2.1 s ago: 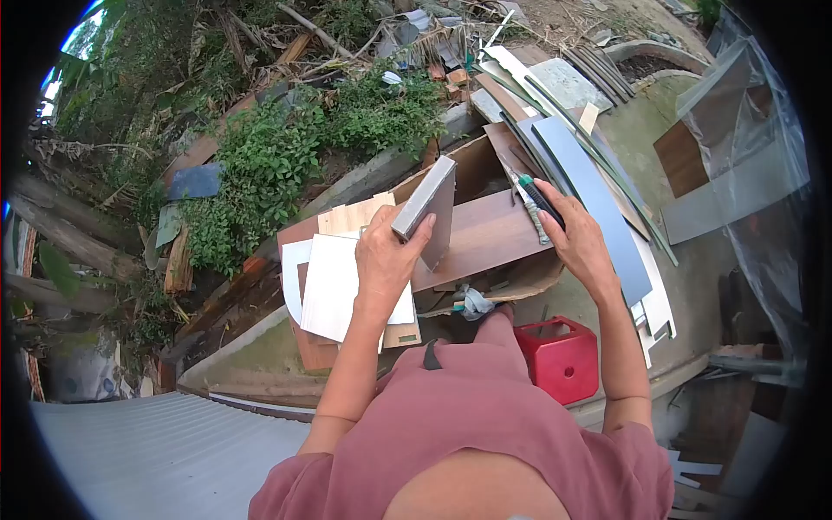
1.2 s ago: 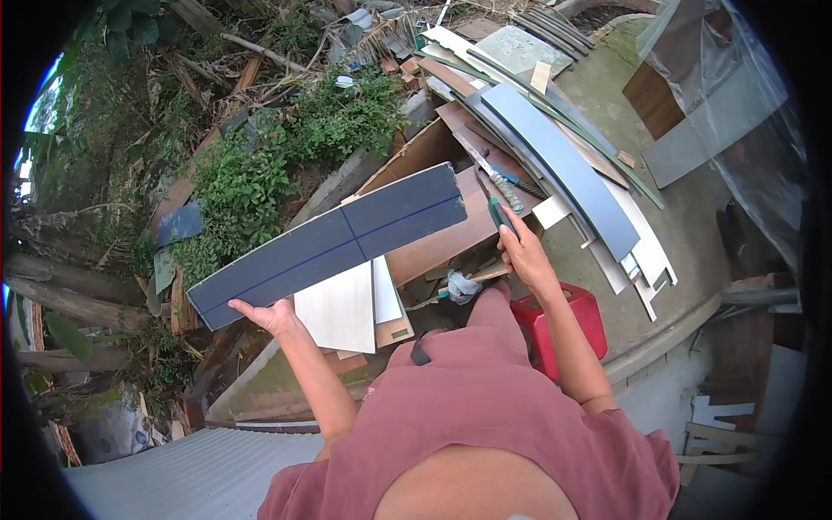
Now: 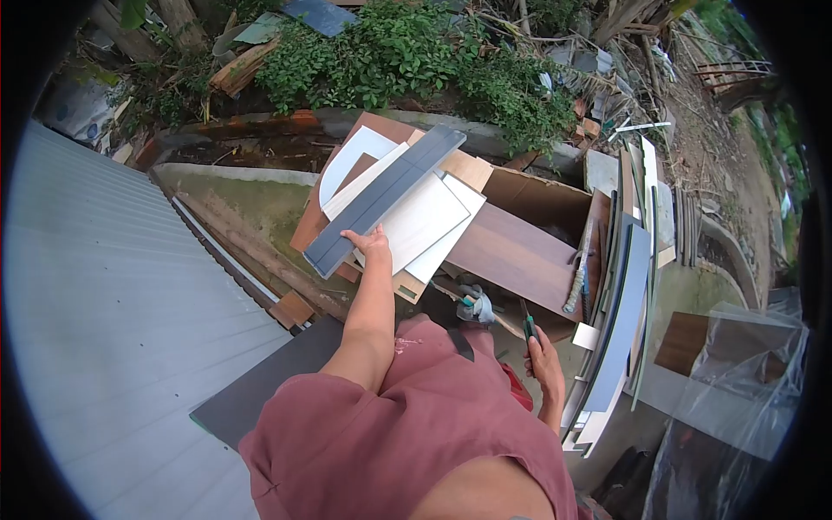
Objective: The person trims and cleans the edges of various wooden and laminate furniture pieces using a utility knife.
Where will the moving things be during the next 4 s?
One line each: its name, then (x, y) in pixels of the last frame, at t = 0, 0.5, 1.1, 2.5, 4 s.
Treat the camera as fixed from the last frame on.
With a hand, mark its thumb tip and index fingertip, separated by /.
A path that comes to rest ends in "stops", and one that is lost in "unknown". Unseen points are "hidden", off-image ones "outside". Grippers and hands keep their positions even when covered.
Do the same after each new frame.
green and black utility knife: (529, 329) (524, 330) (531, 334) (558, 380) (521, 297)
red plastic stool: (516, 387) (516, 387) (516, 387) (516, 387) (442, 388)
left hand: (337, 233)/(351, 223) (341, 227)/(368, 225) (391, 226)/(398, 247) (437, 309)/(433, 316) (453, 381)/(450, 385)
right hand: (532, 339)/(533, 326) (525, 341)/(527, 328) (529, 345)/(537, 329) (555, 386)/(563, 373) (515, 305)/(511, 298)

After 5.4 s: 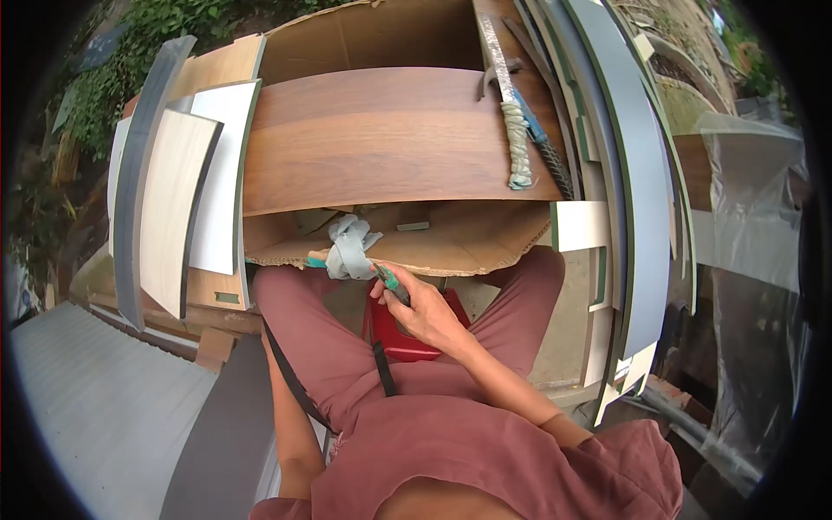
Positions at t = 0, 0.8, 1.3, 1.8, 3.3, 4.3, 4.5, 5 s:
green and black utility knife: (393, 285) (469, 358) (477, 353) (476, 335) hidden (387, 259) (400, 208) (413, 197)
gray laminate board with green edges: (637, 175) (637, 175) (640, 185) (738, 69) hidden (49, 289) (47, 298) (45, 279)
left hand: (275, 314)/(275, 310) (596, 361)/(651, 354) (640, 342)/(663, 342) unknown
right hand: (389, 295)/(378, 267) (469, 343)/(461, 331) (481, 342)/(468, 327) (474, 328)/(464, 314) unknown

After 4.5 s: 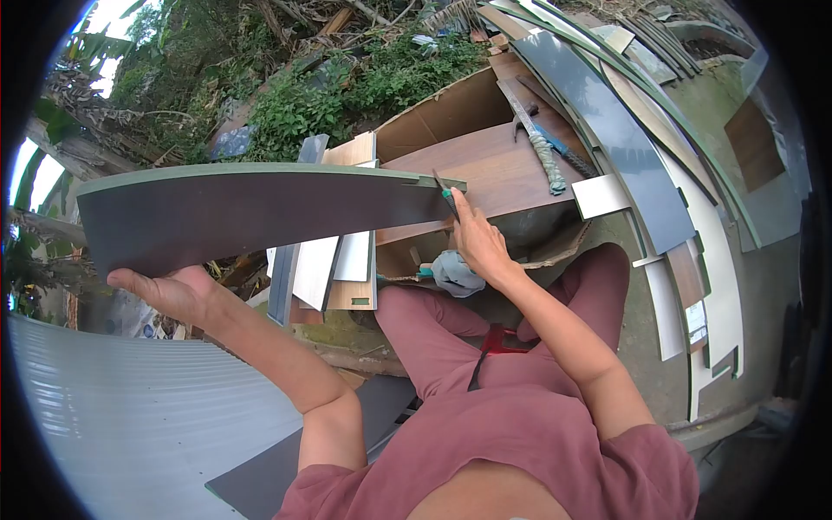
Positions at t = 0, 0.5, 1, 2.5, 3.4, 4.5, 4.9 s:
green and black utility knife: (449, 198) (477, 209) (443, 149) outside outside (425, 214) (453, 259)
gray laminate board with green edges: (260, 212) (259, 205) (195, 173) (250, 112) (256, 84) (253, 140) (244, 148)
left hand: (111, 282)/(112, 233) (111, 277)/(116, 232) (112, 263)/(114, 173) (203, 75)/(251, 73) (192, 85)/(206, 96) (178, 128)/(185, 137) (180, 145)/(182, 153)
right hand: (460, 225)/(459, 190) (482, 227)/(484, 203) (440, 179)/(451, 132) unknown

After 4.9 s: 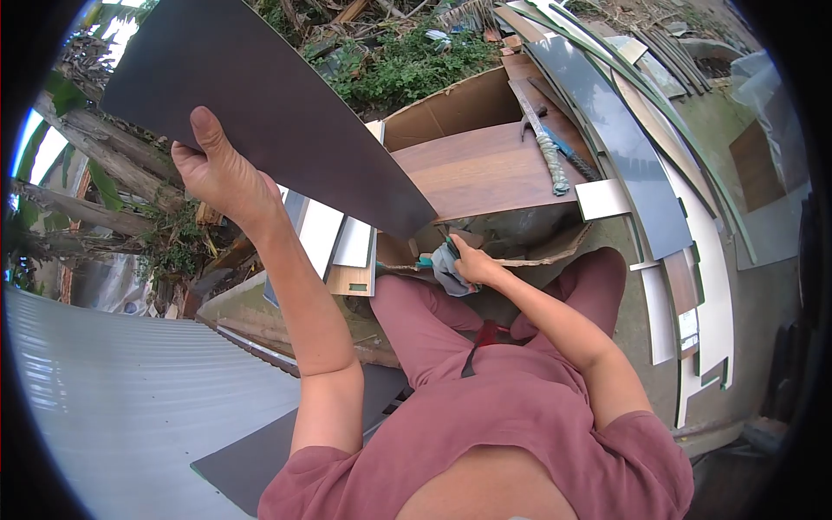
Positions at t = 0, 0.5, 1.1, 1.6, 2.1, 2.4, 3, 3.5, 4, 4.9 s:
green and black utility knife: (454, 250) (496, 255) (448, 288) (523, 296) (543, 307) (545, 300) (533, 301) (541, 311) (539, 311) (530, 313)
gray laminate board with green edges: (266, 117) (285, 134) (210, 214) (178, 211) (315, 207) (320, 206) (328, 195) stops
glossy dark board with pale edges: (621, 140) (621, 140) (621, 140) (621, 140) (621, 140) (621, 140) (621, 140) (621, 140) (618, 143) (383, 47)
left hand: (203, 106)/(201, 116) (295, 166)/(297, 156) (150, 273)/(157, 227) (144, 171)/(147, 174) (333, 179)/(330, 171) (341, 171)/(332, 158) (404, 162)/(389, 143) (632, 262)/(668, 218) (643, 250)/(689, 222) (256, 8)/(259, 5)
right hand: (460, 262)/(455, 232) (496, 266)/(497, 230) (455, 302)/(443, 266) (523, 306)/(522, 271) (540, 317)/(545, 284) (542, 310)/(546, 278) (528, 310)/(525, 300) (538, 313)/(524, 302) (536, 317)/(523, 308) (528, 318)/(516, 307)

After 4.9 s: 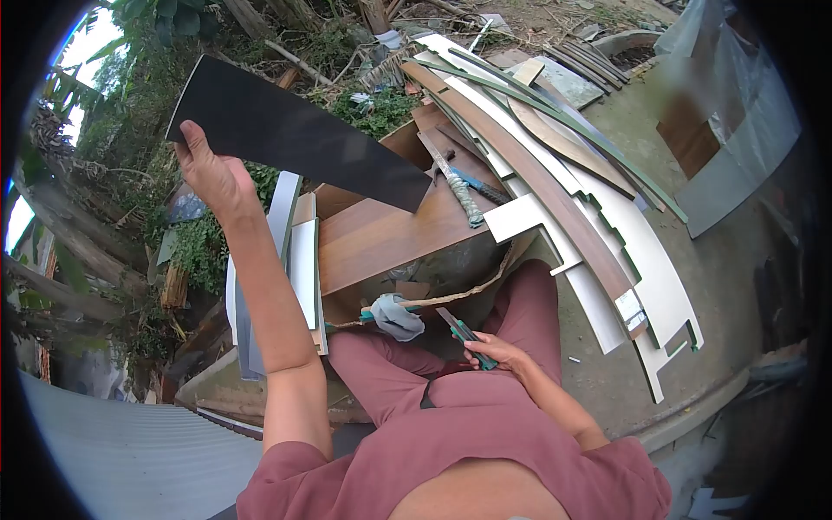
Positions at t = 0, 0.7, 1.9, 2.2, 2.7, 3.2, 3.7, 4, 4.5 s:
green and black utility knife: (468, 339) (238, 177) (414, 239) (403, 223) (310, 206) (327, 171) (256, 67) (292, 63) (329, 84)
glossy dark board with pale edges: (293, 130) (229, 182) (247, 238) (238, 208) (249, 184) (308, 158) (334, 147) (327, 149) (271, 182)
left hand: (182, 125)/(186, 118) (145, 209)/(160, 185) (145, 248)/(147, 218) (154, 223)/(150, 217) (167, 227)/(173, 148) (224, 134)/(195, 117) (262, 127)/(262, 130) (250, 137)/(252, 138) (186, 179)/(183, 167)
right hand: (466, 345)/(455, 337) (260, 210)/(237, 136) (425, 254)/(418, 227) (406, 241)/(410, 206) (307, 235)/(316, 183) (308, 195)/(336, 140) (295, 84)/(242, 42) (328, 77)/(287, 37) (334, 100)/(322, 52)

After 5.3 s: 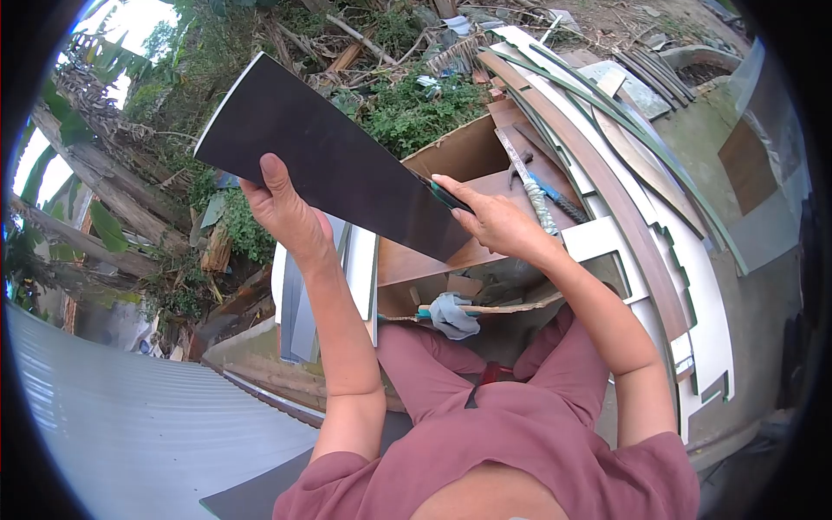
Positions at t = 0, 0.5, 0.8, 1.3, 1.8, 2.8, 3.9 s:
green and black utility knife: (443, 195) (483, 241) (485, 262) (476, 262) (479, 292) (520, 325) (538, 372)
glossy dark board with pale edges: (331, 162) (325, 179) (315, 215) (306, 261) (269, 276) (306, 267) (313, 231)
left hand: (269, 156)/(260, 140) (252, 176)/(245, 162) (254, 227)/(245, 210) (254, 275)/(257, 250) (214, 309)/(215, 284) (304, 289)/(324, 272) (663, 351)/(701, 324)
right hand: (459, 213)/(439, 173) (492, 253)/(483, 231) (483, 262)/(483, 241) (472, 256)/(470, 238) (474, 291)/(475, 270) (517, 326)/(520, 303) (524, 354)/(517, 356)

